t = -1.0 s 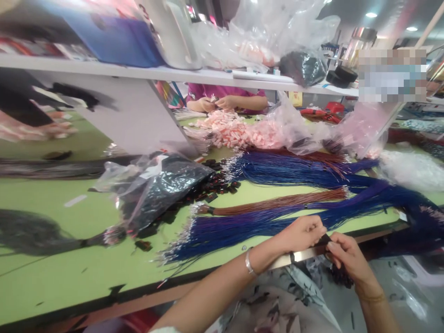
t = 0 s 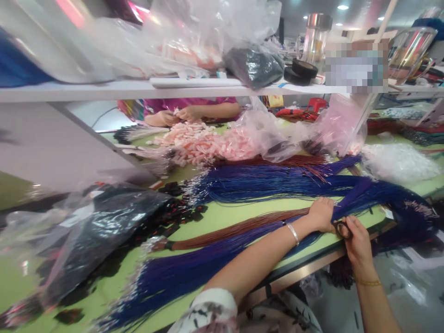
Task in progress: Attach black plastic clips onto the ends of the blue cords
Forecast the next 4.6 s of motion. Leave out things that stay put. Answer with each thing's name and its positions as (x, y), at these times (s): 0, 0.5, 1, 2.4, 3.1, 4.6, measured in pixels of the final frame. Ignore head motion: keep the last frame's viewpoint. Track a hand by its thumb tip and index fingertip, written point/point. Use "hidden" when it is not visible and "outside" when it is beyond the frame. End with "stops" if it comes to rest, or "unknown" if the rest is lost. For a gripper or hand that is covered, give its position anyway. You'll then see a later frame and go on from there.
black tape roll: (342, 229) (349, 227) (353, 222) (335, 208) (333, 204) hidden
blue cord bundle: (277, 245) (290, 247) (277, 243) (298, 232) stops
purple cord bundle: (257, 235) (262, 235) (262, 234) (227, 244) (217, 249) (230, 246)
left hand: (338, 230)/(332, 206) (342, 221)/(338, 205) (332, 220)/(333, 209) (329, 218)/(333, 217) (332, 218)/(335, 218) (343, 199)/(339, 210)
right hand: (347, 219)/(345, 225) (354, 217)/(352, 220) (361, 213)/(358, 216) (336, 202)/(336, 213) (337, 192)/(337, 189) (344, 188)/(344, 191)

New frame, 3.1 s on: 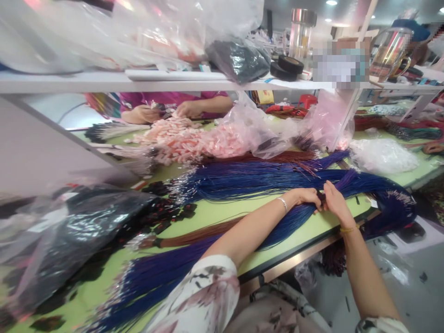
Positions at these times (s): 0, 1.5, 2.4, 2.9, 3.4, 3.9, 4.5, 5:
black tape roll: (322, 196) hidden hidden (325, 214) (329, 220) hidden hidden (217, 194)
blue cord bundle: (288, 225) (289, 226) (287, 228) (290, 225) (290, 227) (236, 255) (237, 252) (211, 261)
purple cord bundle: (208, 246) (221, 242) (236, 238) (228, 240) (233, 238) (237, 237) (238, 232) (238, 232)
brown cord bundle: (212, 231) (212, 231) (212, 231) (212, 231) (212, 231) (212, 231) (212, 231) (197, 240)
left hand: (321, 209)/(324, 209) (331, 191)/(327, 202) (321, 198)/(317, 192) (321, 197)/(319, 200) (328, 205)/(319, 204) (325, 207)/(320, 197) (288, 246)/(286, 219) (192, 302)/(180, 277)
right hand: (326, 185)/(326, 182) (331, 181)/(331, 183) (312, 184)/(313, 180) (322, 202)/(328, 207) (322, 209)/(328, 219) (311, 252)/(314, 258) (248, 197)/(244, 193) (191, 227)/(194, 222)

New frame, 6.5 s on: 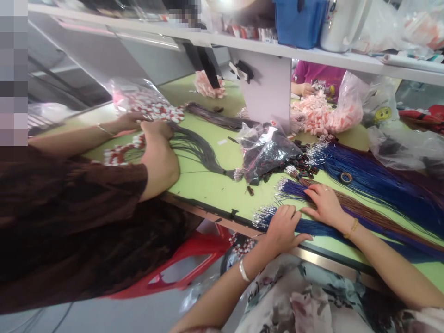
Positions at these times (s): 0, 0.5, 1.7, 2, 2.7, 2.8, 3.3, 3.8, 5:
purple cord bundle: (343, 208) (339, 213) (326, 209) stops
brown cord bundle: (354, 205) (354, 205) (354, 205) (358, 208) (360, 209) (360, 209) (359, 208) (363, 211) (366, 212)
left hand: (312, 238)/(300, 220) (305, 232)/(290, 218) (304, 197)/(294, 191) (303, 178)/(301, 177) (301, 181)/(302, 185) (303, 182)/(303, 186) (305, 178)/(304, 178) (296, 175)/(291, 176) (305, 176)/(305, 179)
right hand: (304, 206)/(305, 193) (298, 201)/(299, 196) (304, 181)/(307, 182) (308, 180)/(306, 176) (309, 178)/(307, 181) (310, 178)/(307, 181) (309, 179)/(306, 175) (308, 186)/(311, 189) (310, 177)/(309, 177)

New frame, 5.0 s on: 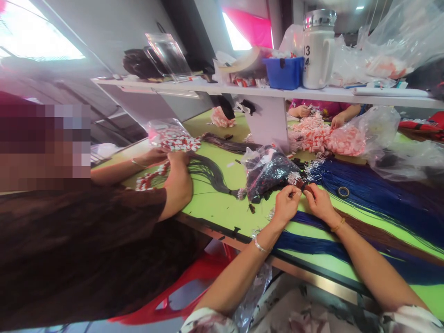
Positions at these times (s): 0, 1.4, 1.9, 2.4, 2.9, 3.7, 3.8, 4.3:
purple cord bundle: (326, 226) (326, 226) (326, 226) (331, 228) (339, 225) (330, 221) stops
brown cord bundle: (357, 226) (362, 228) (358, 221) (347, 217) stops
clear bag of black clips: (268, 171) (268, 171) (268, 171) (268, 171) (268, 171) (268, 171) (268, 171) (268, 161)
left hand: (300, 192)/(300, 195) (277, 170)/(277, 167) (294, 227)/(298, 230) (298, 254)/(302, 243) (291, 229)/(299, 226) (232, 203)/(233, 201) (230, 198)/(232, 193) (258, 174)/(259, 170)
right hand: (305, 192)/(305, 193) (304, 198)/(301, 193) (306, 203)/(300, 194) (304, 223)/(301, 212) (304, 214)/(302, 208) stops

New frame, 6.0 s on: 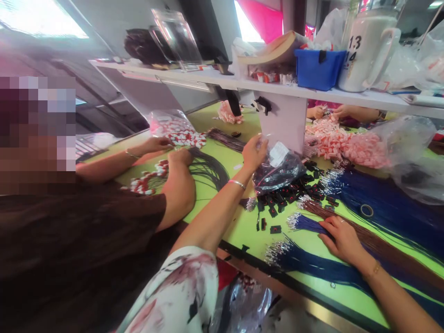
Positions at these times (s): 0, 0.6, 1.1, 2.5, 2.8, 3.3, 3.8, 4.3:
black tape roll: (367, 211) (367, 211) (366, 206) (372, 201) stops
blue cord bundle: (336, 271) (336, 271) (353, 276) (350, 273) (350, 273) (347, 271) (340, 260) (342, 261)
purple cord bundle: (357, 245) (357, 245) (357, 245) (358, 253) (358, 253) (368, 241) (370, 249) (370, 250)
brown cord bundle: (378, 241) (378, 241) (378, 241) (389, 239) (388, 241) (381, 243) stops
left hand: (267, 141)/(264, 137) (318, 284)/(321, 260) (317, 261)/(315, 250) (319, 240)/(320, 233) (312, 236)/(315, 221) (308, 268)/(311, 251) (289, 235)/(292, 226) (273, 223)/(276, 216)
right hand: (322, 235)/(319, 225) (321, 239)/(319, 225) (355, 207)/(362, 191) (335, 209)/(336, 205) (337, 208)/(338, 202) (325, 218)/(324, 211) (325, 218)/(323, 212) (314, 234)/(314, 239)

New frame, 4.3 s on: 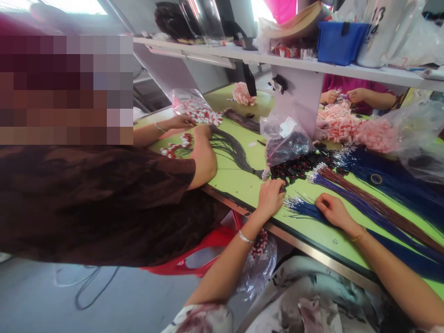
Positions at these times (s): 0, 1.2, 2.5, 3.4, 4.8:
blue cord bundle: (343, 227) (369, 238) (373, 243) (343, 225) (372, 244)
black plastic clip: (282, 189) (307, 200) (311, 206) (309, 199) (312, 203)
left hand: (284, 193)/(286, 186) (306, 197)/(309, 194) (313, 202)/(308, 200) (309, 196)/(307, 193) (312, 199)/(308, 198)
right hand: (319, 203)/(319, 208) (316, 208)/(318, 214) (317, 202)/(316, 207) (318, 187)/(317, 191) (315, 205)/(317, 211)

